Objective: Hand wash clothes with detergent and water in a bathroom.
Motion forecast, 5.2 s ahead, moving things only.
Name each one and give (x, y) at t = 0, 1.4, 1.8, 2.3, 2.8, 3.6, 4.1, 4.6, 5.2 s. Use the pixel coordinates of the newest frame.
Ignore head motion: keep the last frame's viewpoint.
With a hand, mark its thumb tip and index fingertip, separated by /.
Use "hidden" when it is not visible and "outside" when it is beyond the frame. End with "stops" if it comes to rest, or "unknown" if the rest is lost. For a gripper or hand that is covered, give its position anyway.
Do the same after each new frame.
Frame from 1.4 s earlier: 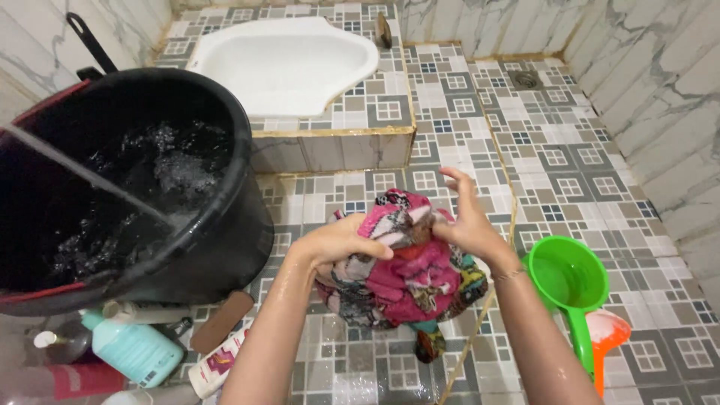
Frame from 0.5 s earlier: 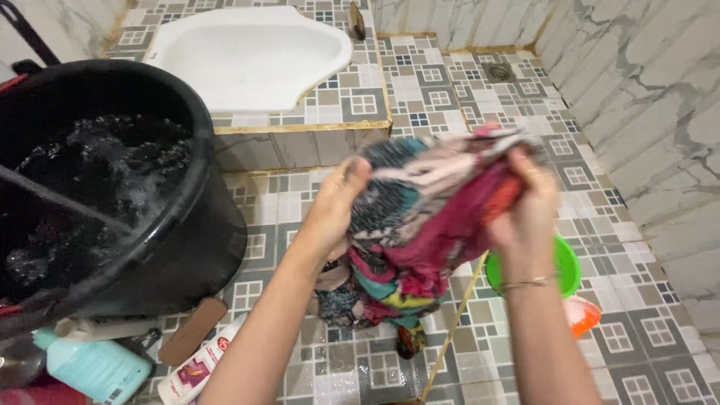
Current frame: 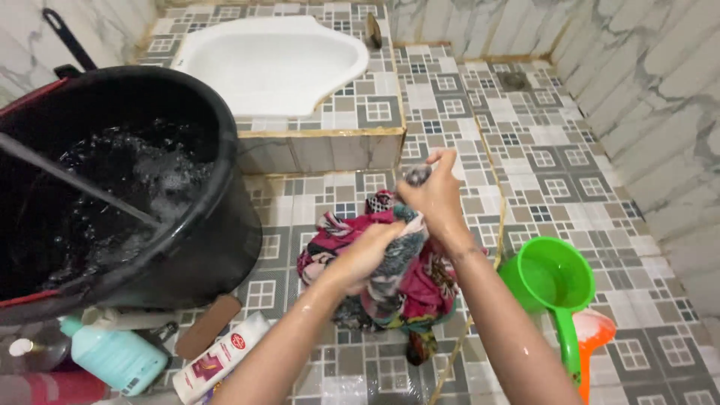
pink multicolored patterned garment: (385, 268) (391, 268) (384, 273) (396, 260) (446, 216) (388, 266) (393, 243) (446, 177) (374, 262)
left hand: (405, 230)/(415, 251) (368, 212)/(389, 218) (386, 222)/(395, 236) (400, 232)/(401, 201) (357, 217)/(362, 195) (372, 221)/(395, 230) (413, 240)/(398, 221) (288, 174)/(293, 132) (341, 202)/(346, 200)
right hand: (409, 173)/(428, 165) (396, 221)/(397, 226) (382, 235)/(393, 249) (424, 207)/(419, 195) (570, 144)/(579, 116) (373, 220)/(391, 211) (418, 194)/(419, 188) (653, 42)/(621, 34) (389, 248)/(390, 227)

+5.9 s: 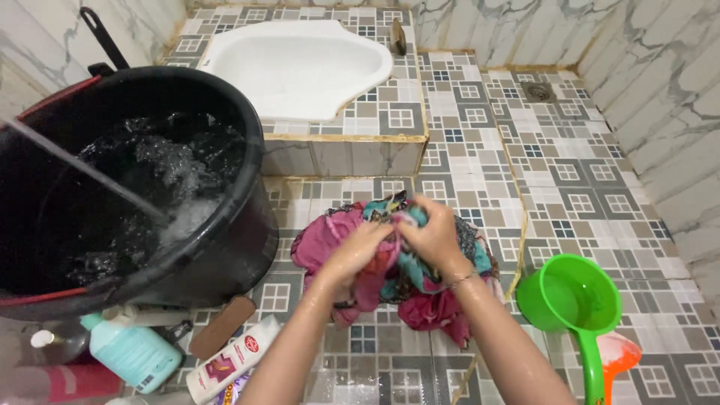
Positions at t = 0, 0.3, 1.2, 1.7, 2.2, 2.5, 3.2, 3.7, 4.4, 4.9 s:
pink multicolored patterned garment: (391, 264) (384, 268) (408, 265) (406, 266) (435, 258) (419, 269) (408, 261) (452, 226) (423, 262) (446, 246)
left hand: (392, 227)/(395, 239) (397, 236)/(392, 211) (398, 235)/(411, 236) (399, 224)/(387, 221) (417, 274)/(416, 239) (395, 216)/(411, 221) (410, 209)/(406, 206) (368, 203)/(374, 182) (390, 229)/(381, 230) (396, 234)/(395, 206)
right hand: (400, 221)/(409, 210) (386, 263)/(389, 193) (400, 219)/(410, 224) (429, 226)/(443, 193) (508, 221)/(495, 198) (440, 236)/(449, 224) (409, 239)/(407, 223) (553, 160)/(541, 138) (431, 219)/(448, 184) (481, 204)/(473, 176)

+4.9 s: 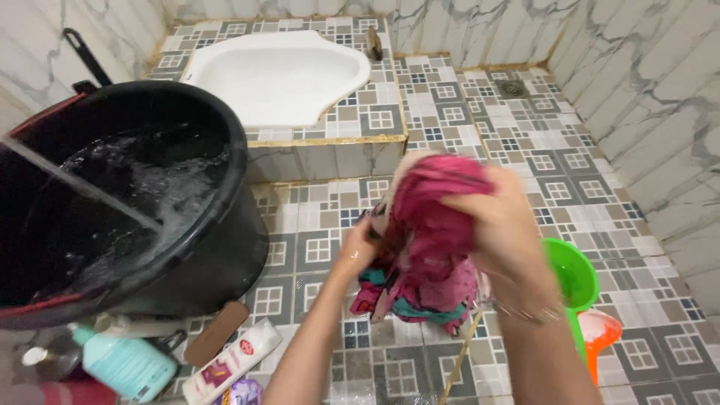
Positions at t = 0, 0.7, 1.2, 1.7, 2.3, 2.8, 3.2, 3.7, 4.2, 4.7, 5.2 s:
pink multicolored patterned garment: (428, 242) (403, 274) (390, 273) (402, 262) (406, 265) (426, 247) (414, 276) (401, 275) (424, 247) (405, 272) (406, 282)
left hand: (382, 234)/(380, 208) (360, 226)/(376, 226) (396, 226)/(398, 223) (383, 215)/(395, 219) (418, 195)/(404, 201) (389, 233)/(392, 218) (383, 214)/(394, 215) (384, 227)/(385, 220) (395, 227)/(391, 231) (372, 216)/(390, 222) (402, 230)/(396, 238)
right hand: (453, 197)/(444, 173) (347, 238)/(354, 228) (388, 255)/(386, 217) (426, 208)/(429, 198) (408, 235)/(399, 195) (492, 176)/(512, 136) (390, 207)/(393, 218) (407, 209)/(407, 177) (462, 162)/(441, 159) (384, 206)/(395, 204) (401, 245)/(396, 235)

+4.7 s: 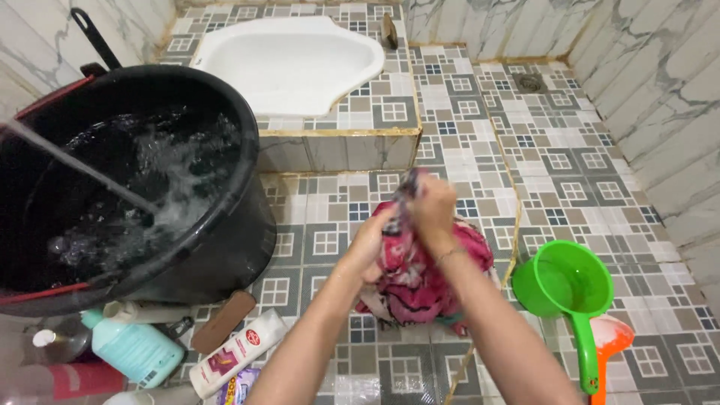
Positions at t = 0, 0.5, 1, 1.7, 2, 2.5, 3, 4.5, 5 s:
pink multicolored patterned garment: (421, 259) (422, 269) (442, 267) (396, 248) (427, 169) (400, 258) (407, 254) stops
left hand: (389, 202)/(407, 209) (420, 216)/(413, 225) (397, 196)/(405, 218) (328, 205)/(333, 187) (301, 155)/(302, 145) (333, 268)/(334, 239) (325, 266)/(326, 250) (311, 297)/(308, 290) (327, 254)/(332, 251)
right hand: (402, 192)/(413, 191) (419, 232)/(413, 222) (402, 206)/(410, 229) (444, 193)/(437, 182) (533, 41)/(546, 35) (440, 247)/(441, 230) (363, 281)/(353, 224) (316, 271)/(313, 247) (350, 212)/(346, 214)

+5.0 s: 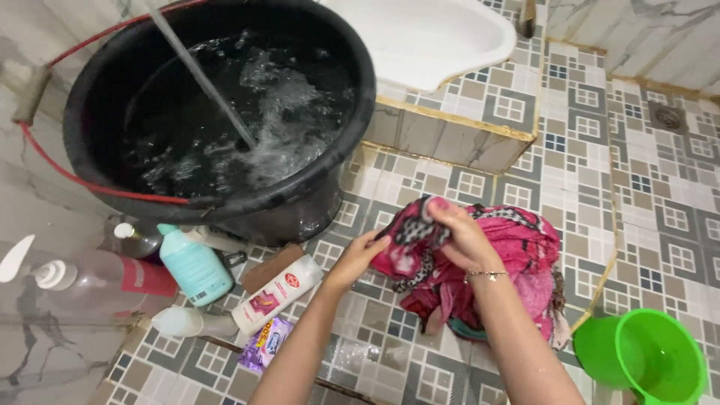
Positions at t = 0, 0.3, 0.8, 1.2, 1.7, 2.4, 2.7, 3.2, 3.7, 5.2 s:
pink multicolored patterned garment: (472, 268) (496, 282) (488, 279) (492, 284) (495, 287) (506, 278) (503, 277) (503, 264) (534, 263) (497, 276)
left hand: (388, 241)/(391, 238) (415, 213)/(432, 225) (454, 207)/(461, 212) (489, 234)/(490, 177) (489, 202)/(460, 207) (479, 205)/(489, 218) (470, 185)/(484, 199) (488, 144)/(512, 157) (501, 169)/(471, 192) (504, 220)/(507, 229)
right hand: (431, 208)/(425, 209) (434, 221)/(438, 231) (474, 206)/(495, 205) (469, 241)/(466, 224) (464, 250)/(472, 225) (498, 219)/(491, 217) (504, 206)/(505, 203) (463, 251)/(485, 220) (706, 210)/(641, 219) (516, 214)/(535, 212)

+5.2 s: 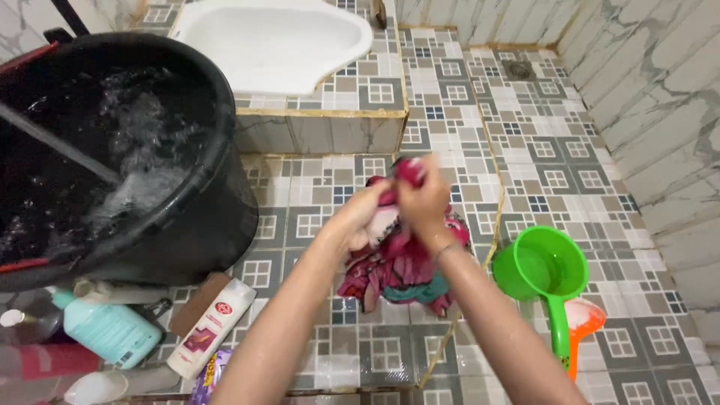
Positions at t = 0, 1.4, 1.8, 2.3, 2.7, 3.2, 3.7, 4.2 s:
pink multicolored patterned garment: (403, 242) (412, 249) (410, 250) (407, 246) (416, 250) (408, 254) stops
left hand: (394, 192)/(400, 199) (387, 188)/(398, 192) (374, 186)/(396, 195) (389, 222)/(398, 226) (379, 201)/(391, 212) (405, 221)/(417, 225) (374, 191)/(384, 195) (392, 215)/(411, 218)
right hand: (400, 184)/(412, 177) (418, 193)/(417, 202) (410, 179)/(416, 185) (450, 156)/(449, 156) (383, 217)/(389, 212) (408, 187)/(415, 198) (400, 249)/(403, 219) (388, 206)/(394, 205)

